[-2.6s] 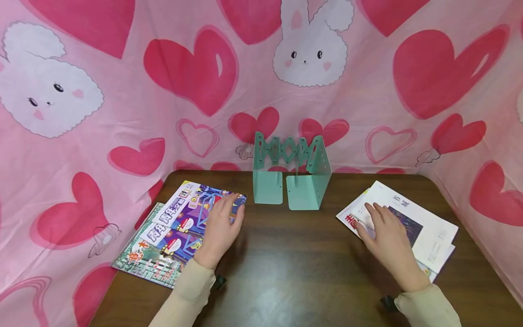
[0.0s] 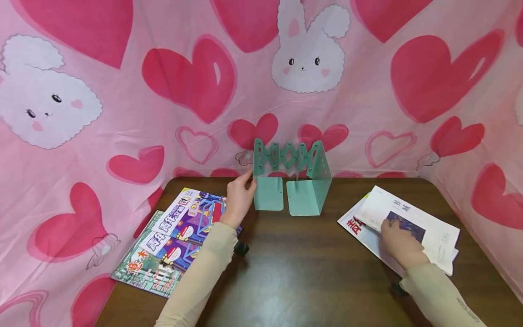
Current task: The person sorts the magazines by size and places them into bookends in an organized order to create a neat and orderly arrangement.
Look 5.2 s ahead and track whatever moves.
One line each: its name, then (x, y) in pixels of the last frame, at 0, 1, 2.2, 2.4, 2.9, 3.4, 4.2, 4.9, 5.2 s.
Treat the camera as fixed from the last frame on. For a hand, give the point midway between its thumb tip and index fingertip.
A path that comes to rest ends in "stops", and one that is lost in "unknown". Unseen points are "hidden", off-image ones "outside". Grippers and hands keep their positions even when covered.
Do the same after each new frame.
white book with dark picture on cover: (405, 227) (409, 228) (393, 209) (384, 210) (356, 213) (334, 196) (317, 173) (308, 169) (308, 170)
right hand: (390, 231) (401, 231) (415, 222) (406, 224) (381, 226) (355, 205) (330, 179) (314, 181) (313, 183)

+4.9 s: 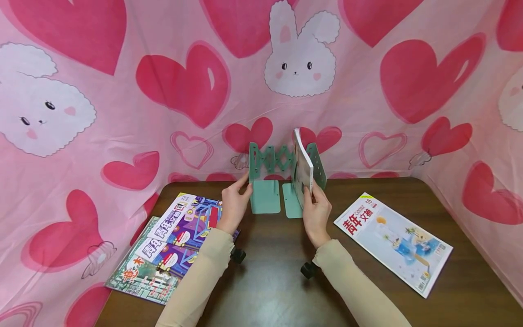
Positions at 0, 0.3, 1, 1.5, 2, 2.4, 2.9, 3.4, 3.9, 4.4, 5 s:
white magazine with red title and dark back: (395, 241) (395, 241) (395, 241) (395, 241) (395, 241) (395, 241) (395, 241) (389, 235) (389, 234) (391, 234) (395, 230)
right hand: (309, 182) (308, 185) (306, 190) (320, 201) (347, 217) (366, 232) (372, 245) (373, 247) (374, 254) (378, 249) (390, 239)

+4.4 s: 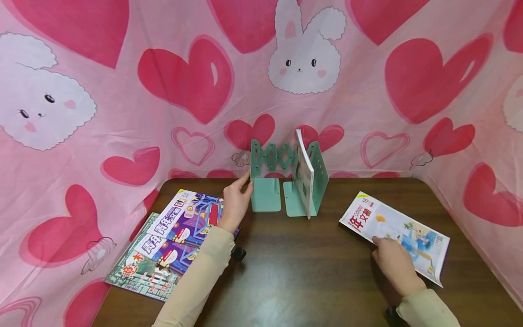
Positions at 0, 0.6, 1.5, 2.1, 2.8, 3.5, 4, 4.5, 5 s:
white magazine with red title and dark back: (397, 235) (401, 232) (390, 200) (381, 204) (365, 208) (341, 212) (320, 204) (308, 192) (298, 178)
right hand: (379, 249) (391, 239) (406, 224) (400, 225) (382, 234) (359, 242) (337, 231) (320, 216) (307, 204)

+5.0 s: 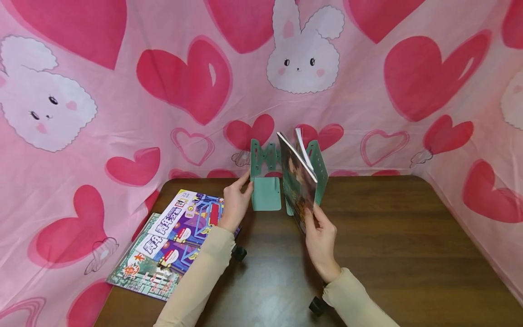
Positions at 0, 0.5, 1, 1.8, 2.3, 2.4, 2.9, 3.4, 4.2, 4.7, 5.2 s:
white magazine with red title and dark back: (297, 180) (288, 171) (283, 166) (280, 167) (279, 167) (278, 167) (276, 168) (276, 169) stops
left hand: (251, 175) (251, 175) (251, 175) (251, 175) (251, 176) (251, 176) (251, 176) (252, 180) (254, 195) (262, 213) (265, 226)
right hand: (306, 204) (297, 194) (290, 186) (283, 189) (280, 188) (280, 188) (279, 192) (279, 200) (306, 210) (320, 215) (332, 197)

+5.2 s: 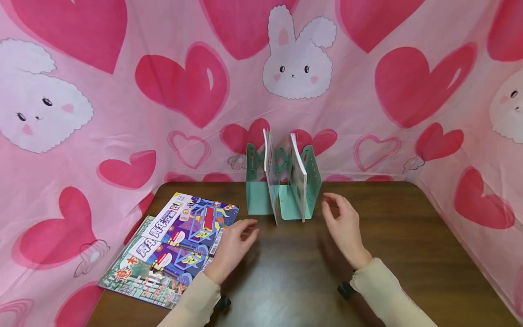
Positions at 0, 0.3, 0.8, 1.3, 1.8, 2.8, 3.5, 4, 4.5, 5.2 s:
left hand: (258, 229) (256, 232) (254, 234) (242, 234) (206, 227) (155, 244) (156, 240) (149, 233) (147, 231) (158, 222)
right hand: (325, 200) (326, 185) (319, 176) stops

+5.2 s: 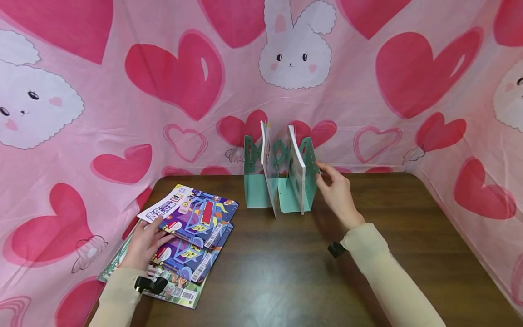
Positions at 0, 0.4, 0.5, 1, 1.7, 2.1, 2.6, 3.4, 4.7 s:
purple cartoon magazine: (191, 213) (191, 212) (192, 212) (191, 210) (190, 198) (193, 195) (204, 197) (232, 209) (269, 179)
left hand: (156, 218) (164, 214) (165, 214) (167, 212) (172, 203) (180, 203) (194, 209) (222, 229) (264, 191)

